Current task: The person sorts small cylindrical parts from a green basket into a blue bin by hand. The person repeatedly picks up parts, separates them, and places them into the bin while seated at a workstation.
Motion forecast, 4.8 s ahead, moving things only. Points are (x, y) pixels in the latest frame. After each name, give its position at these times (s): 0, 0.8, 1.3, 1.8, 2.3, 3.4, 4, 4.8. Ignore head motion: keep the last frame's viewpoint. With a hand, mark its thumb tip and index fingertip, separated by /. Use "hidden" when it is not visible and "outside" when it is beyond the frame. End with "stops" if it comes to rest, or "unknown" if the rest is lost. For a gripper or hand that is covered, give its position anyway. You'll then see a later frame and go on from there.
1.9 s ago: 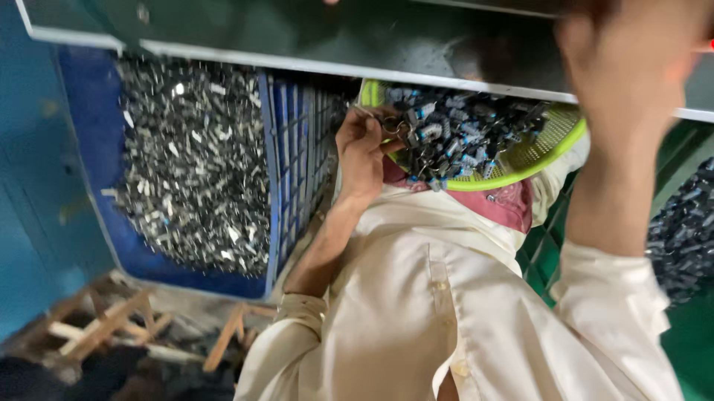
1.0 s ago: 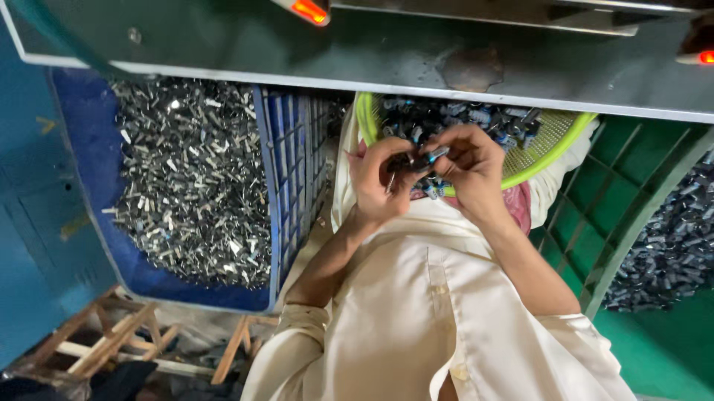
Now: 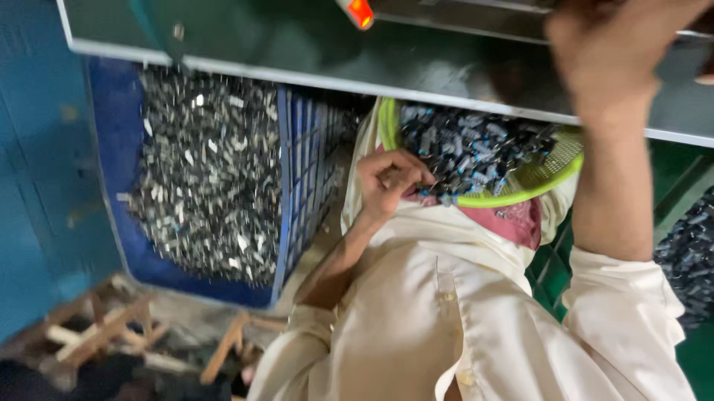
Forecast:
bunch of black clips with metal rings: (402, 182) (423, 177) (423, 172) (409, 185) (418, 182) (433, 183) (425, 178) (434, 177)
left hand: (417, 171)/(415, 177) (449, 174)/(440, 159) (449, 176)/(448, 170) (434, 194)/(436, 197) (399, 177)/(397, 191) (427, 170)/(438, 182) (405, 161)/(403, 188) (437, 165)/(441, 158)
right hand: (588, 14)/(599, 7) (467, 157)/(470, 155) (470, 163)/(494, 152) unknown

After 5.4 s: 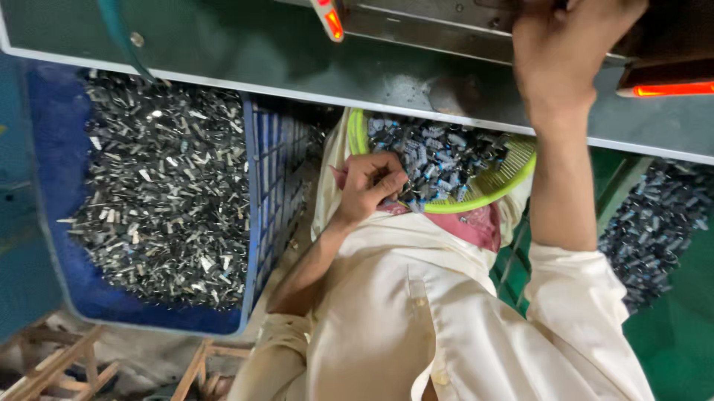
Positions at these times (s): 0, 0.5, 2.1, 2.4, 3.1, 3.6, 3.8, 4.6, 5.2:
bunch of black clips with metal rings: (385, 182) (387, 187) (364, 184) (379, 188) (374, 199) (372, 200) (399, 191) (389, 193) (406, 191)
left hand: (403, 175)/(397, 186) (389, 166)/(388, 175) (374, 193)/(361, 166) (369, 191)/(370, 178) (379, 201)/(375, 197) (371, 210)/(357, 181) (417, 213)/(386, 143) (394, 211)/(394, 160) (426, 198)/(420, 174)

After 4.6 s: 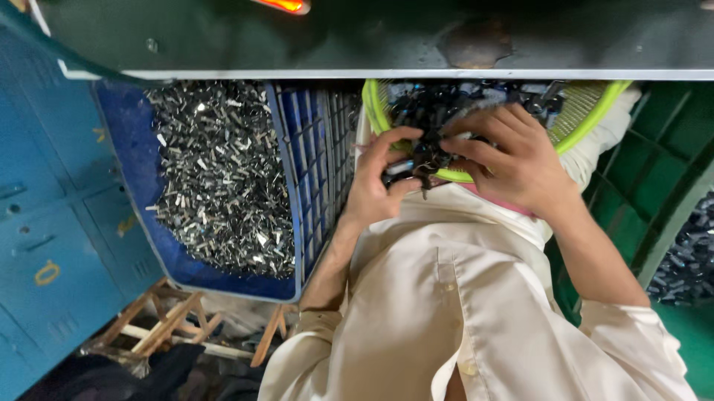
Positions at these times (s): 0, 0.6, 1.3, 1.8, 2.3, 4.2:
bunch of black clips with metal rings: (411, 167) (431, 163) (413, 161) (406, 158) (413, 158) (401, 155)
blue-grey cylindrical part: hidden (467, 140) (532, 130) hidden hidden hidden
left hand: (421, 185)/(415, 130) (455, 168)/(445, 142) (420, 158)/(420, 148) (429, 156)/(408, 156) (435, 156)/(431, 141) (438, 150)/(425, 140)
right hand: (456, 161)/(449, 144) (456, 148)/(464, 134) (524, 128)/(560, 118) unknown

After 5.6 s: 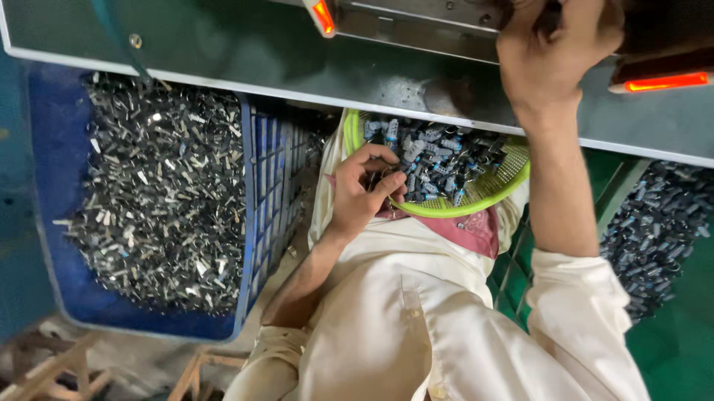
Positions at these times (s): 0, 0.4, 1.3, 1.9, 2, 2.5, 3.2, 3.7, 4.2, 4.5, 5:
bunch of black clips with metal rings: (377, 178) (378, 179) (385, 180) (394, 188) (389, 189) (381, 194) (393, 176) (389, 187) (378, 188) (375, 171) (373, 162)
blue-grey cylindrical part: hidden hidden (425, 166) outside outside outside hidden hidden hidden hidden hidden
blue-grey cylindrical part: hidden hidden hidden hidden hidden hidden (434, 161) (537, 35) hidden hidden hidden
left hand: (403, 177)/(394, 163) (405, 177)/(403, 161) (409, 183)/(409, 171) (403, 184)/(408, 186) (405, 189)/(403, 194) (414, 210)/(396, 194) (409, 175)/(411, 163) (394, 180)/(391, 176) (385, 185)/(388, 169) (384, 177)/(377, 148) (393, 164)/(383, 135)
right hand: (553, 3)/outside (545, 34)/(538, 32) (433, 161)/(446, 156) outside outside (451, 126)/(434, 116) (443, 163)/(441, 151) (528, 51)/(553, 51) (513, 104)/(506, 95) (469, 210)/(470, 210) (419, 211)/(429, 204)

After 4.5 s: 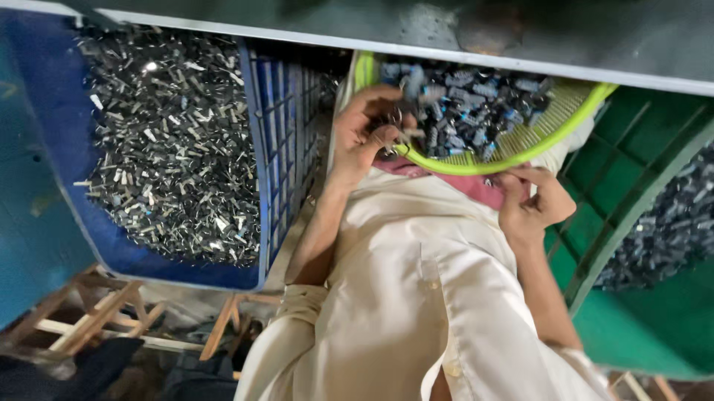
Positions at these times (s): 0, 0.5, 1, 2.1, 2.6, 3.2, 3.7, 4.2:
bunch of black clips with metal rings: (393, 125) (390, 113) (392, 115) (416, 147) (419, 150) (409, 142) (417, 128) (410, 146)
left hand: (403, 132)/(396, 97) (414, 115)/(403, 80) (412, 113)/(405, 76) (428, 143)/(432, 135) (432, 151)/(428, 133) (414, 140)/(420, 118) (412, 133)/(422, 107) (426, 137)/(433, 122)
right hand: (500, 167)/(501, 166) (442, 164)/(454, 155) (476, 168)/(520, 166) (500, 118)/(534, 116) unknown

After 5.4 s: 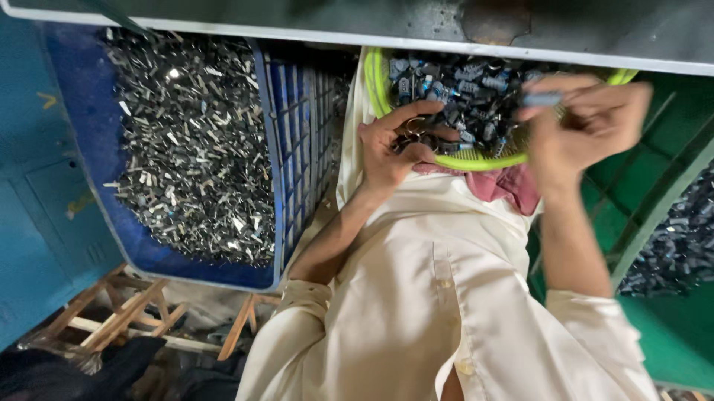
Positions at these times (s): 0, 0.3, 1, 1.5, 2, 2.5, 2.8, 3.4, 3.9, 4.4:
bunch of black clips with metal rings: (413, 136) (418, 141) (410, 146) (399, 129) (399, 139) (405, 141) (413, 142) (406, 146) (405, 154) (408, 157)
blue-grey cylindrical part: hidden hidden hidden (457, 119) outside hidden hidden hidden hidden hidden
blue-grey cylindrical part: hidden hidden hidden hidden hidden hidden (458, 119) (488, 106) hidden hidden
left hand: (438, 153)/(438, 103) (425, 140)/(431, 128) (415, 133)/(418, 128) (428, 133)/(422, 129) (427, 134)/(412, 121) (418, 144)/(411, 126) (423, 146)/(424, 129) (428, 148)/(428, 147) (432, 148)/(421, 135) (433, 160)/(422, 136)

